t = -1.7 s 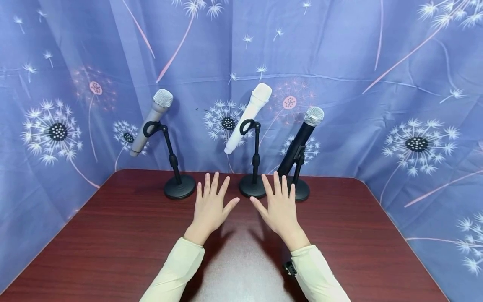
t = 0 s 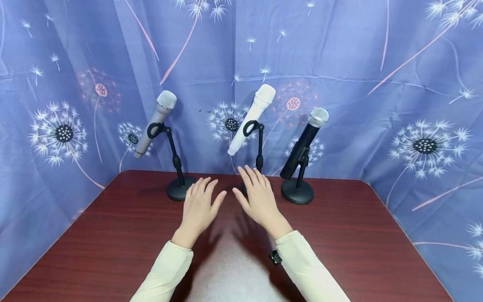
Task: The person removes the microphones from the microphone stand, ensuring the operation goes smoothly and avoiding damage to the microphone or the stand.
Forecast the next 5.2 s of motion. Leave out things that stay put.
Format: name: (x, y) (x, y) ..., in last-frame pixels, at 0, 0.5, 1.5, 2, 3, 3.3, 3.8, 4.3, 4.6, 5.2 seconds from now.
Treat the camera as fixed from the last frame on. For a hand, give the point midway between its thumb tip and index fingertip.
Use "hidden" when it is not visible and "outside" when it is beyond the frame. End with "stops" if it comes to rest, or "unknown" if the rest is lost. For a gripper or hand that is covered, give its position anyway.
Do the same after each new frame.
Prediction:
silver microphone: (155, 123) (155, 123) (155, 123) (155, 123) (155, 123) (155, 123) (159, 128) (159, 129) (162, 130) (169, 133)
black microphone stand with loop clip: (177, 162) (177, 162) (177, 162) (177, 162) (177, 162) (177, 161) (179, 165) (180, 167) (183, 168) (191, 172)
left hand: (223, 187) (214, 188) (199, 197) (194, 201) (189, 201) (189, 201) (191, 201) stops
right hand: (239, 179) (229, 176) (204, 168) (192, 163) (175, 157) (176, 157) (179, 161) (179, 168) (182, 169) (190, 174)

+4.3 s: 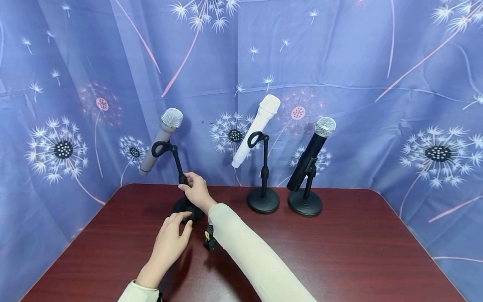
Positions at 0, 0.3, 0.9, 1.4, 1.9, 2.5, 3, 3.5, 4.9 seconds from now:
silver microphone: (161, 141) (163, 142) (170, 146) (180, 151) (197, 152) (207, 152) (221, 152) (221, 155) (230, 163)
black microphone stand with loop clip: (183, 180) (185, 180) (194, 185) (204, 191) (218, 193) (226, 195) (237, 196) (240, 199) (246, 205)
left hand: (194, 217) (194, 216) (197, 217) (199, 217) (194, 217) (181, 207) (186, 179) (217, 157) (240, 153)
right hand: (182, 180) (184, 182) (192, 187) (202, 191) (217, 193) (224, 196) (235, 198) (238, 201) (244, 205)

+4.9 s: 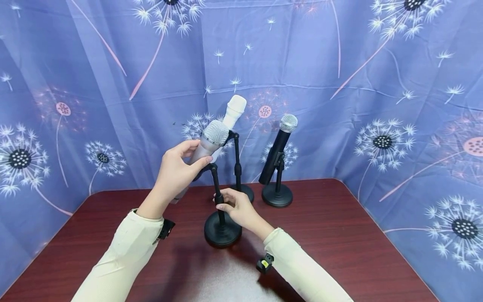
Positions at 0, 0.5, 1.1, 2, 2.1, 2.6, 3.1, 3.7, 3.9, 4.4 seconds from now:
silver microphone: (198, 159) (196, 157) (190, 152) (171, 160) (171, 164) (167, 180) (167, 196) (168, 208) (167, 213) (167, 221)
black microphone stand with loop clip: (219, 200) (219, 196) (217, 196) (218, 194) (218, 194) (212, 194) (209, 192) (207, 190) (206, 189) (202, 186)
left hand: (209, 150) (204, 146) (197, 142) (174, 146) (173, 149) (168, 163) (168, 176) (170, 189) (169, 192) (170, 199)
right hand: (217, 201) (217, 198) (216, 198) (215, 197) (215, 197) (211, 196) (208, 193) (207, 191) (205, 190) (201, 187)

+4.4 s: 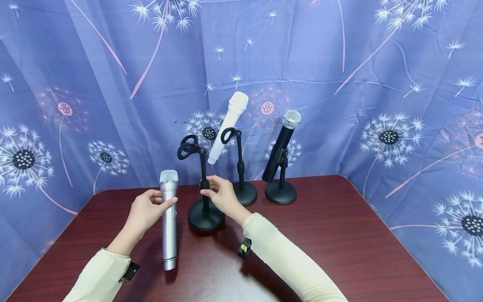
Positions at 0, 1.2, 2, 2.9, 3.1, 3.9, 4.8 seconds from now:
silver microphone: (170, 220) (174, 246) (176, 256) (176, 262) stops
black microphone stand with loop clip: (205, 185) (198, 176) (189, 173) (186, 177) stops
left hand: (172, 198) (180, 222) (185, 230) (183, 239) (184, 239) (184, 239) (183, 230)
right hand: (203, 186) (198, 176) (189, 173) (186, 176) stops

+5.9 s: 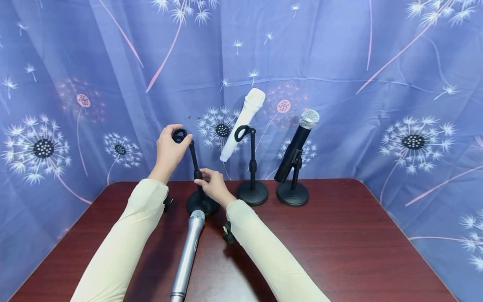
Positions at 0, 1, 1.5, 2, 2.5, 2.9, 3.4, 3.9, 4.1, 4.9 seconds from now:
left hand: (189, 130) (193, 147) (194, 154) (195, 155) (195, 155) (195, 154) (197, 153) (202, 158) (208, 163) (212, 187)
right hand: (197, 176) (198, 176) (198, 176) (197, 176) (211, 189) (225, 187) (241, 181) (252, 171) (255, 166) (254, 161)

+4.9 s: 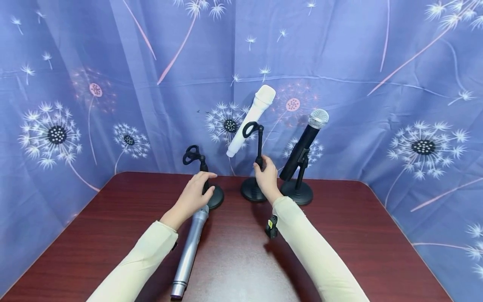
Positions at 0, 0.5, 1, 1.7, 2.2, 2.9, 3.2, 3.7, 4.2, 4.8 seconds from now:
white microphone: (251, 121) (251, 121) (250, 121) (245, 124) (246, 125) (244, 130) (242, 132) (240, 134) (235, 139) (233, 141)
black microphone stand with loop clip: (259, 162) (259, 163) (258, 164) (255, 168) (256, 169) (256, 175) (254, 178) (250, 181) stops
left hand: (218, 182) (220, 191) (221, 196) (218, 195) (215, 188) (209, 169) (216, 159) (235, 136) (245, 131) (244, 132)
right hand: (260, 159) (259, 162) (257, 164) (255, 168) (255, 170) (254, 176) (252, 180) (249, 183) stops

